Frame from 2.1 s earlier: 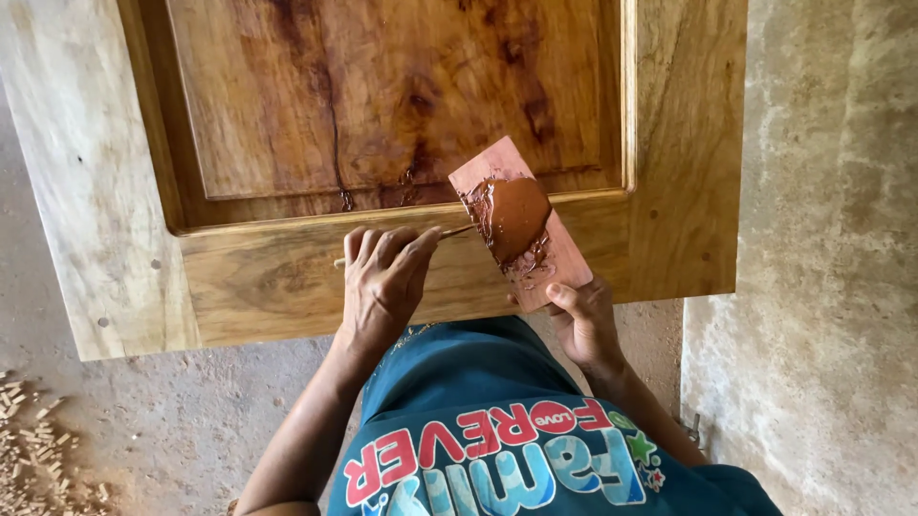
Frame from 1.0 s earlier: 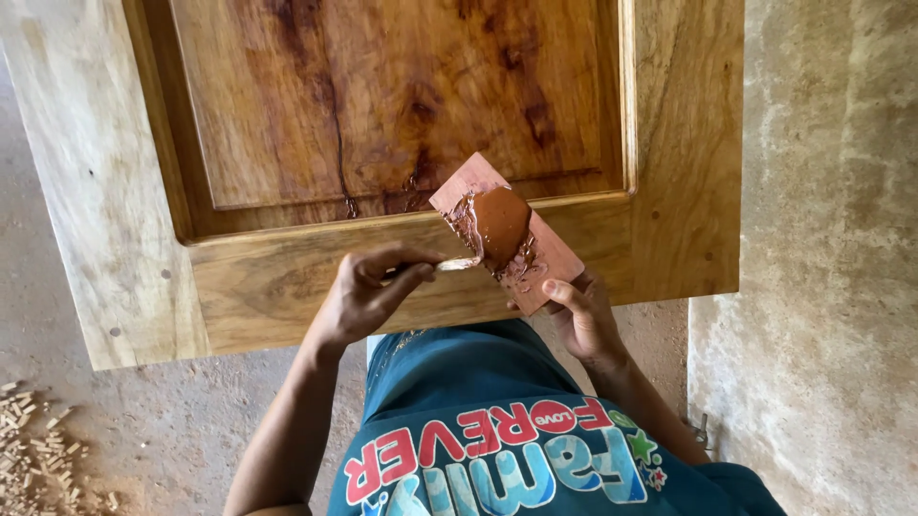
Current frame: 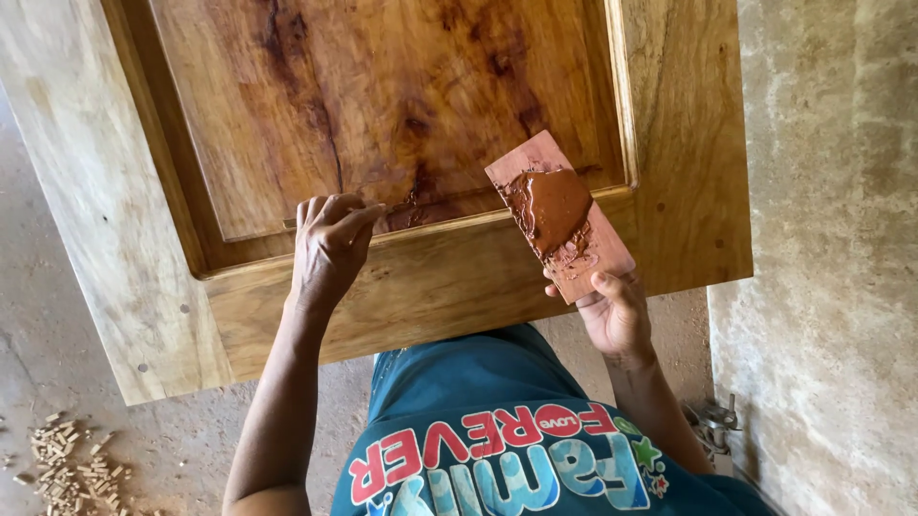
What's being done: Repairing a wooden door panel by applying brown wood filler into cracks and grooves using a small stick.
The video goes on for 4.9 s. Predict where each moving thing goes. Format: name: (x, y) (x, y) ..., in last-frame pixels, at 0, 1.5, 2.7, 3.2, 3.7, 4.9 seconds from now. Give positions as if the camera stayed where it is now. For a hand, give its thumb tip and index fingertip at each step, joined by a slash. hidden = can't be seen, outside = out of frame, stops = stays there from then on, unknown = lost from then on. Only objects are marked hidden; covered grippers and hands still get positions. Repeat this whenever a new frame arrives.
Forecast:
small wooden applicator stick: (376, 211) (379, 136) (355, 154) (359, 171) (357, 179) (351, 185)
pinkish wooden block with brown filler: (559, 218) (572, 226) (569, 231) (567, 238) (566, 247) (565, 247)
left hand: (374, 216)/(381, 213) (389, 156)/(397, 166) (376, 164)/(377, 167) (379, 176)/(378, 174) (376, 185)/(378, 180) (378, 193)/(376, 193)
right hand: (598, 278)/(593, 239) (602, 286)/(601, 248) (596, 297)/(598, 258) (597, 310)/(592, 277) (595, 319)/(590, 288) (594, 318)/(589, 286)

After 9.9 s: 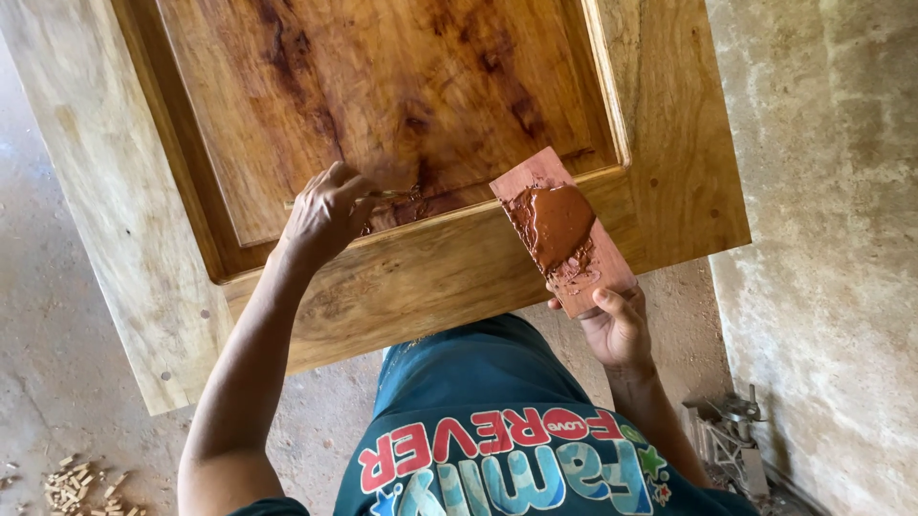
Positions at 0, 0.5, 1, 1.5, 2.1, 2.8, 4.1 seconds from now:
small wooden applicator stick: (359, 198) (359, 200) (356, 200) (343, 199) (424, 289) (399, 342) (230, 405)
pinkish wooden block with brown filler: (562, 231) (560, 230) (561, 230) (563, 230) (521, 248) (456, 261) (307, 342)
left hand: (371, 201)/(372, 192) (374, 206)/(376, 200) (369, 206)/(371, 199) (354, 202)/(356, 196) (422, 293)/(428, 285) (395, 354)/(395, 340) (237, 410)/(234, 402)
right hand: (600, 297)/(593, 264) (601, 295)/(593, 261) (601, 294)/(591, 261) (599, 295)/(593, 263) (557, 295)/(552, 263) (511, 302)/(479, 260) (338, 385)/(343, 357)

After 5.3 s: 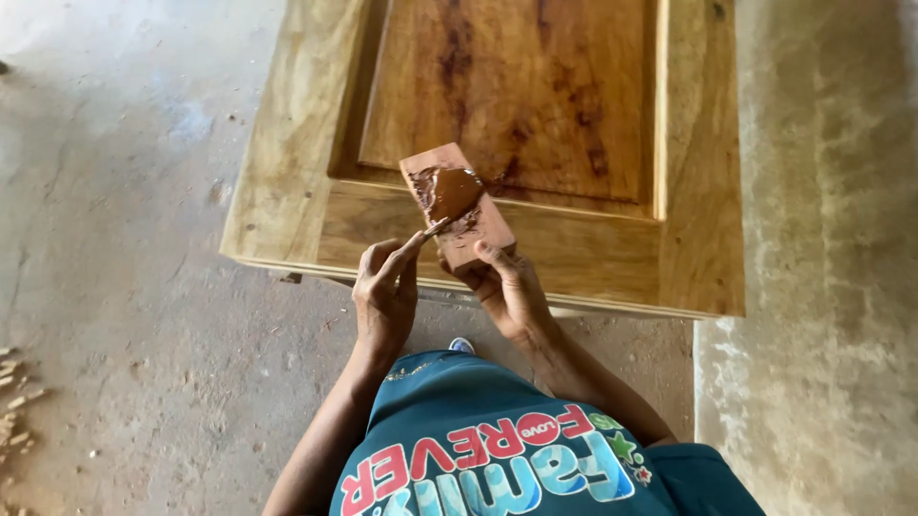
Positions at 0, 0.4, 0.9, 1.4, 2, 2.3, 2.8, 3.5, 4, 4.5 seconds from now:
small wooden applicator stick: (422, 236) (390, 264) (471, 273) (360, 325) (249, 361) (129, 352) (113, 244) (111, 91) outside outside
pinkish wooden block with brown filler: (458, 206) (511, 192) (522, 239) (684, 232) (648, 198) (510, 219) (433, 189) (318, 80) (348, 68) outside
left hand: (413, 251)/(423, 237) (386, 281)/(387, 263) (470, 277)/(466, 275) (356, 331)/(360, 328) (238, 368)/(256, 362) (111, 367)/(132, 359) (97, 255)/(119, 253) (99, 92)/(116, 102) outside outside
right hand: (475, 235)/(474, 239) (525, 255)/(513, 230) (540, 279)/(526, 258) (684, 304)/(683, 260) (632, 276)/(648, 231) (483, 283)/(514, 248) (401, 233)/(437, 218) (303, 122)/(316, 112) (306, 90)/(351, 87) outside

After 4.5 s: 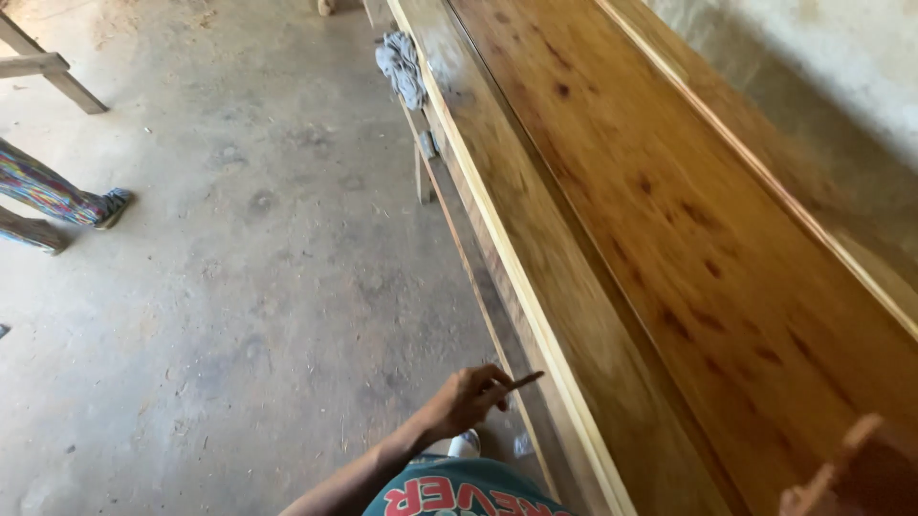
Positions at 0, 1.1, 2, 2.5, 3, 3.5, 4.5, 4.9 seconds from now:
small wooden applicator stick: (509, 387) (363, 63) outside outside outside outside outside outside
pinkish wooden block with brown filler: (863, 470) (554, 77) outside outside outside outside outside outside
left hand: (506, 387)/(511, 388) (357, 63)/(367, 68) outside outside outside outside outside outside
right hand: (809, 477)/(807, 444) (531, 91)/(553, 100) outside outside outside outside outside outside

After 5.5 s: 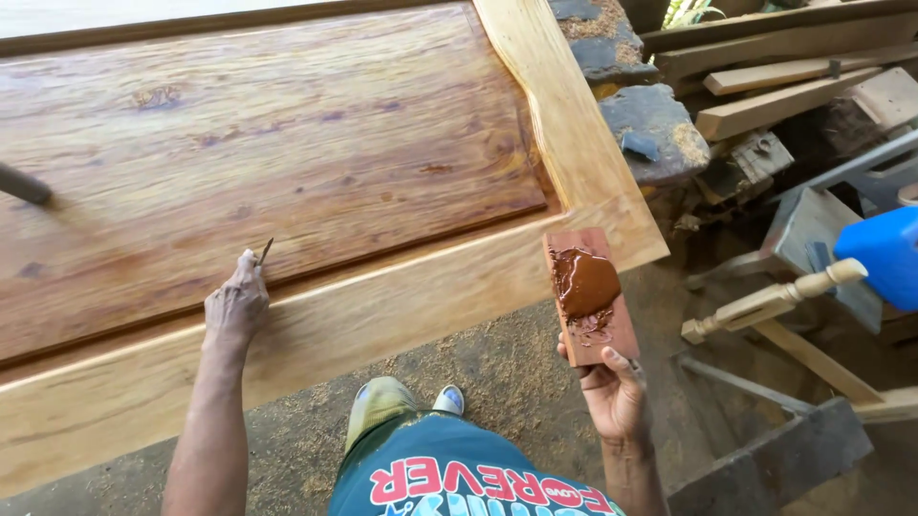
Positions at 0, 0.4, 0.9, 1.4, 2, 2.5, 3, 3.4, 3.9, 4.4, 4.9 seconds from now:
small wooden applicator stick: (262, 258) (271, 262) (273, 249) (259, 238) (266, 241) (262, 241) (469, 223) (460, 213) (445, 226) (456, 246) (306, 262)
pinkish wooden block with brown filler: (591, 297) (521, 244) (498, 213) (564, 196) (575, 195) (576, 199) (550, 195) (525, 213) (508, 227) (503, 235) (466, 255)
left hand: (254, 267)/(254, 268) (263, 275)/(250, 259) (229, 275)/(219, 274) (262, 253)/(257, 257) (271, 253)/(265, 258) (265, 252)/(261, 258) (461, 229)/(466, 208) (466, 209)/(462, 211) (452, 224)/(448, 221) (459, 249)/(459, 247) (309, 270)/(310, 262)
right hand: (605, 356)/(593, 321) (545, 296)/(532, 267) (527, 252)/(510, 229) (598, 235)/(578, 213) (613, 233)/(589, 211) (613, 237)/(589, 213) (579, 236)/(573, 220) (558, 246)/(551, 231) (546, 246)/(537, 239) (545, 244)/(531, 241) (512, 269)/(495, 259)

